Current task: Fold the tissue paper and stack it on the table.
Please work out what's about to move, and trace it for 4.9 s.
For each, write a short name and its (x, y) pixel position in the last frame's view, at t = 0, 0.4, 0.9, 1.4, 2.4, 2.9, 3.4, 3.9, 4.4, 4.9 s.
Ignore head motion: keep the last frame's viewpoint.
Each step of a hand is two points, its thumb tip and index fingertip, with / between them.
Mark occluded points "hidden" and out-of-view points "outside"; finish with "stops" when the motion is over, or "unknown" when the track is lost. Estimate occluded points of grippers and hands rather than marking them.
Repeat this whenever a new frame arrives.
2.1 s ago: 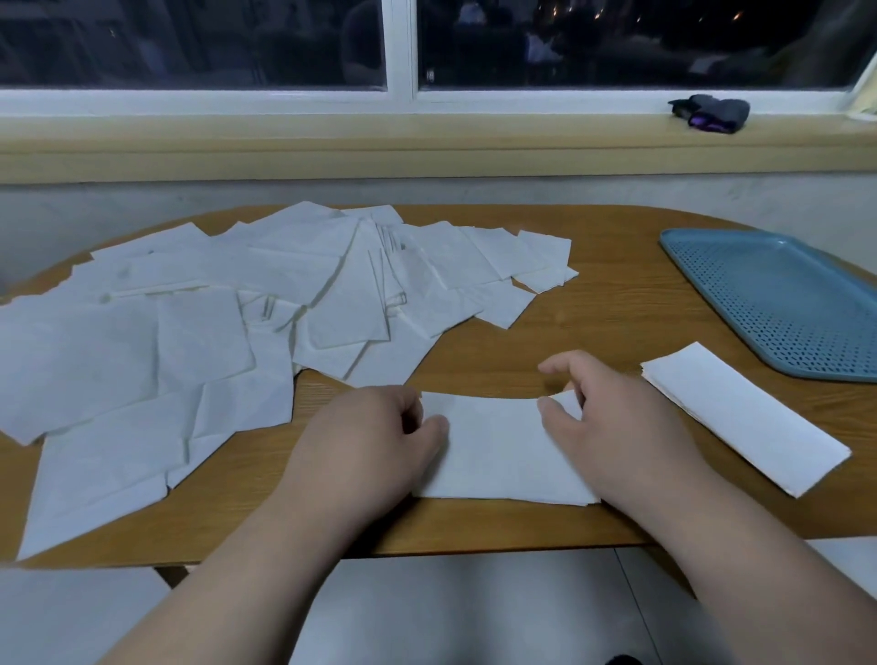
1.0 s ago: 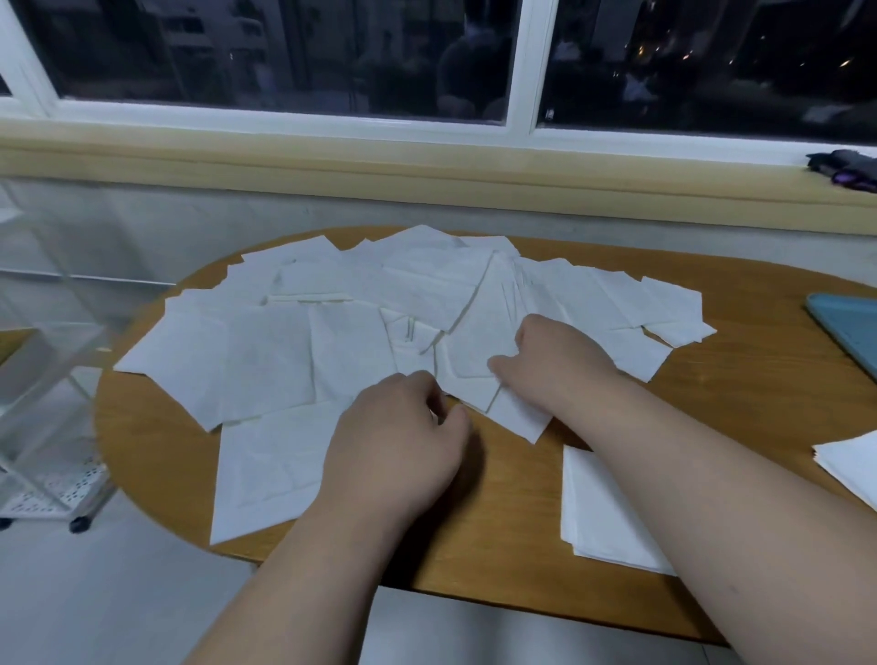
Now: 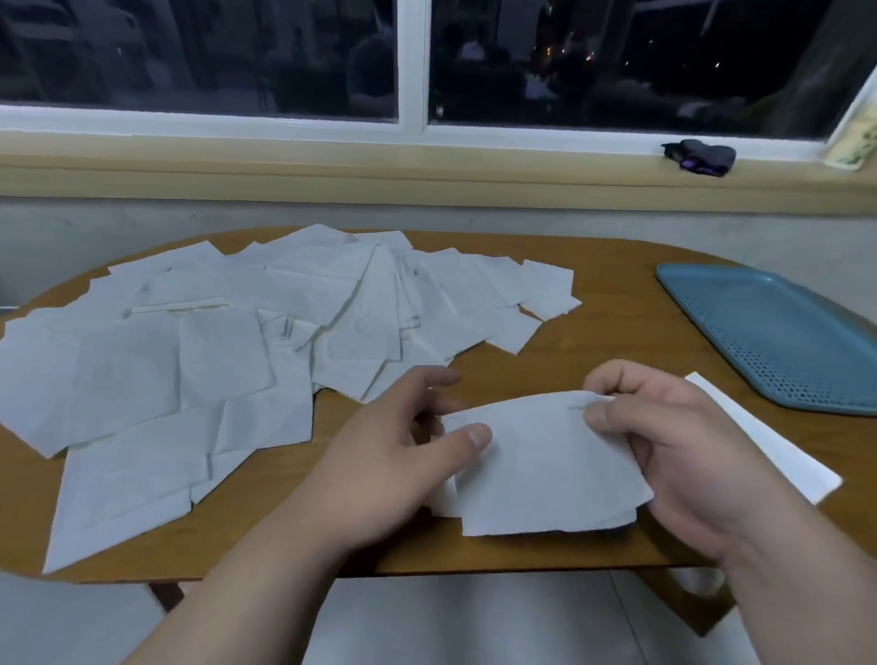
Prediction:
white tissue sheet: (545, 463) (549, 463) (528, 473) (473, 475) (473, 475) (473, 475) hidden hidden hidden hidden
white tissue sheet: (364, 313) (364, 313) (364, 313) (364, 313) (394, 314) (565, 453) (527, 453) (506, 472) stops
left hand: (486, 415)/(468, 375) (469, 414)/(473, 380) (462, 424)/(455, 393) (390, 390)/(388, 383) (349, 366)/(348, 350) (479, 411)/(465, 359) (464, 411)/(472, 399) (455, 428)/(450, 404) (390, 399)/(388, 389) (293, 371)/(296, 372)
right hand: (573, 428)/(577, 416) (579, 422)/(575, 381) (568, 444)/(553, 399) (465, 395)/(457, 385) (419, 309)/(413, 303) (596, 425)/(572, 413) (585, 413)/(576, 407) (562, 423)/(561, 398) (473, 406)/(477, 406) (323, 319)/(321, 295)

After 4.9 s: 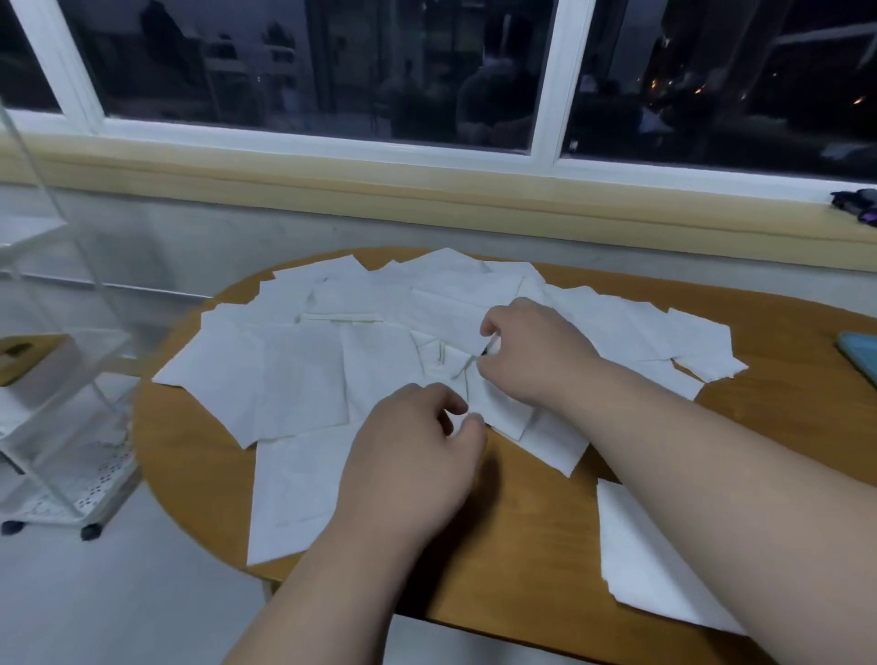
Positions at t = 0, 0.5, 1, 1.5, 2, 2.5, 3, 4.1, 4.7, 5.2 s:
white tissue sheet: (449, 304) (446, 302) (624, 454) outside (701, 564) (721, 579) (728, 606) (679, 539) (673, 541) (727, 560)
left hand: (475, 406)/(471, 406) (456, 398)/(456, 396) (655, 531)/(619, 403) outside (690, 591)/(678, 502) outside/(709, 616) (719, 621)/(701, 605) (663, 472)/(664, 462) (656, 466)/(674, 475) (763, 536)/(775, 555)
right hand: (484, 351)/(480, 325) (481, 324)/(480, 335) (732, 475)/(738, 491) outside (787, 573)/(786, 481) outside/(767, 611) (810, 641)/(828, 658) outside/(716, 543) (759, 601)/(726, 588) (776, 575)/(763, 534)

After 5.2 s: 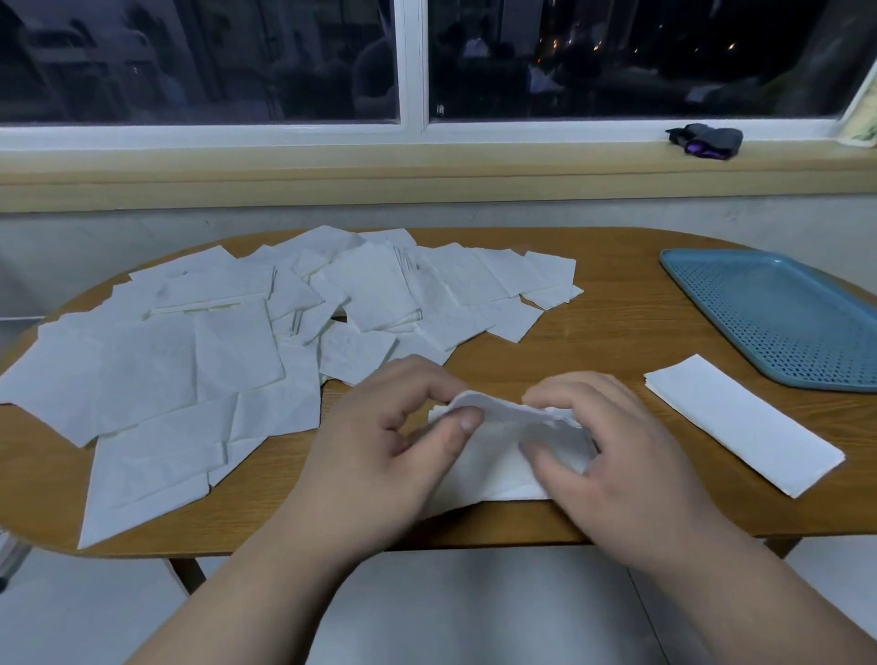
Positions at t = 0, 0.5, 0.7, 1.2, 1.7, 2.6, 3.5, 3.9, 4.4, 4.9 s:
white tissue sheet: (500, 441) (535, 348) (542, 495) (523, 468) (522, 469) (515, 429) (499, 457) stops
left hand: (472, 407)/(480, 419) (456, 341)/(469, 330) (474, 479)/(482, 481) (472, 448)/(483, 423) (505, 542)/(502, 485) (462, 396)/(472, 394) (379, 390)/(378, 375) (314, 363)/(315, 357) (300, 354)/(305, 349) (311, 353)/(316, 351)
right hand: (527, 442)/(520, 414) (611, 366)/(592, 335) (607, 514)/(592, 511) (578, 449)/(586, 455) (574, 524)/(562, 485) (563, 401)/(573, 347) (454, 374)/(448, 351) (344, 316)/(350, 304) (347, 297)/(349, 298) (358, 261)/(368, 275)

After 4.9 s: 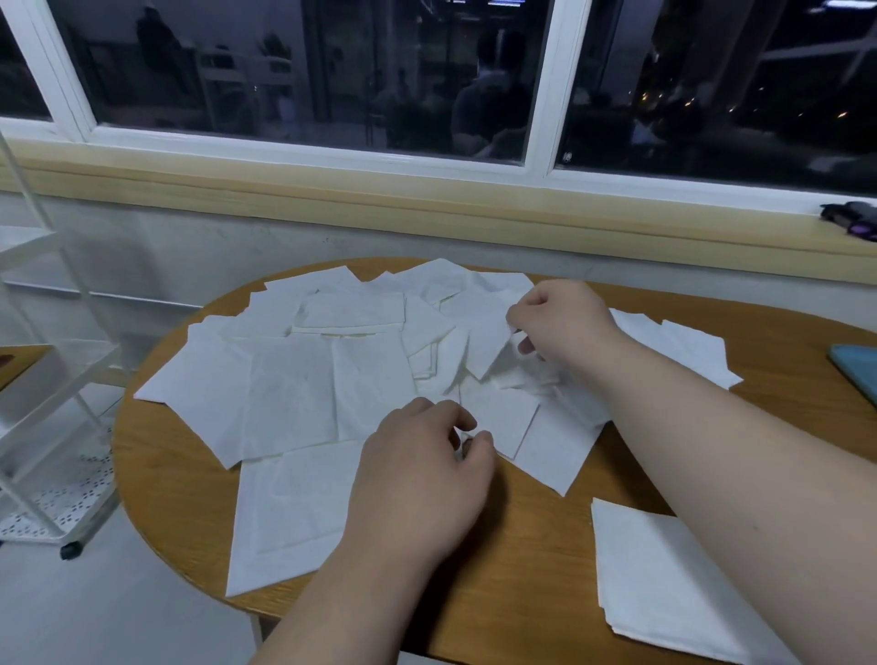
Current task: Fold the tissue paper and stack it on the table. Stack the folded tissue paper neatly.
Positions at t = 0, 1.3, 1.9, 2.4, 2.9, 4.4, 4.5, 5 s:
stack of folded white tissues: (671, 583) (671, 583) (671, 583) (671, 583) (671, 583) outside outside (871, 556)
white tissue sheet: (504, 336) (768, 658) (707, 612) (780, 616) (677, 562) hidden hidden hidden
left hand: (484, 419)/(482, 414) (758, 648)/(762, 608) (680, 613)/(679, 538) (762, 620)/(767, 620) (671, 561)/(660, 454) outside outside outside
right hand: (520, 317)/(524, 331) outside outside outside (749, 521)/(754, 468) outside outside outside

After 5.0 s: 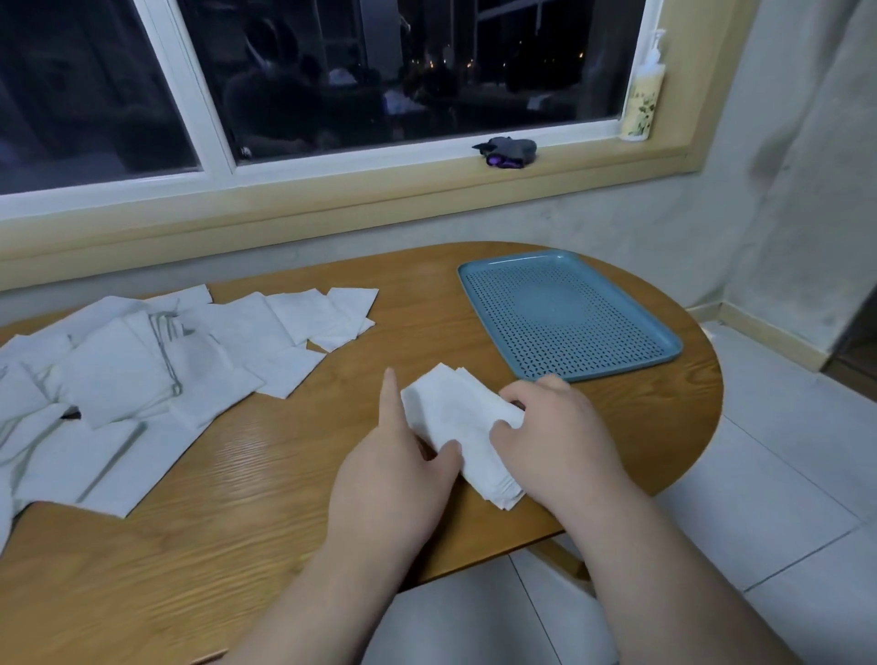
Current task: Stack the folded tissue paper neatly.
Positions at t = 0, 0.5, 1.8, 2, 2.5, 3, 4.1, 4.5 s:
stack of folded white tissues: (466, 428) (502, 408) stops
white tissue sheet: (75, 461) (75, 461) (81, 455) (45, 455) (130, 511) (192, 565) (149, 610) (149, 610)
left hand: (459, 435)/(381, 355) (284, 479)/(274, 451) outside outside (66, 590)/(52, 465) (93, 567)/(107, 558) (21, 594)/(44, 559) outside
right hand: (500, 420)/(494, 398) (361, 423)/(358, 401) (104, 425)/(103, 437) (84, 425)/(84, 438) (171, 555)/(182, 559) (240, 500)/(236, 510) (59, 549)/(82, 545) (11, 503)/(44, 480)

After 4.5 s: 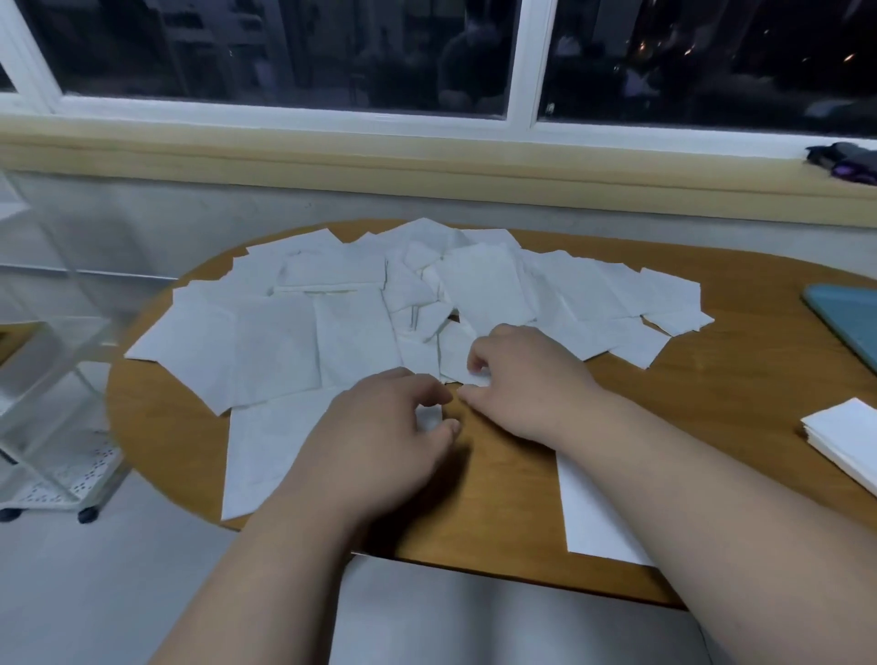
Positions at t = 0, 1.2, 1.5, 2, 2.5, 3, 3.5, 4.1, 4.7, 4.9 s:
white tissue sheet: (469, 357) (706, 502) (682, 500) (656, 512) (626, 514) stops
white tissue sheet: hidden (472, 356) (472, 356) (472, 356) (472, 356) (472, 356) (469, 355) (468, 350) (508, 353) (571, 442)
left hand: (456, 411)/(456, 394) (638, 448)/(667, 461) (615, 449)/(581, 494) (609, 465)/(562, 475) (510, 402)/(472, 429) (476, 387)/(447, 414) (480, 382)/(453, 413) (472, 389)/(458, 412) (492, 394)/(477, 419) (517, 429)/(502, 445)
right hand: (457, 379)/(467, 368) (762, 449)/(781, 425) (720, 442)/(734, 404) (703, 463)/(701, 417) (572, 401)/(563, 379) (484, 362)/(487, 343) (490, 350)/(491, 348) (468, 363)/(478, 359) (576, 356)/(574, 364) (658, 460)/(643, 465)

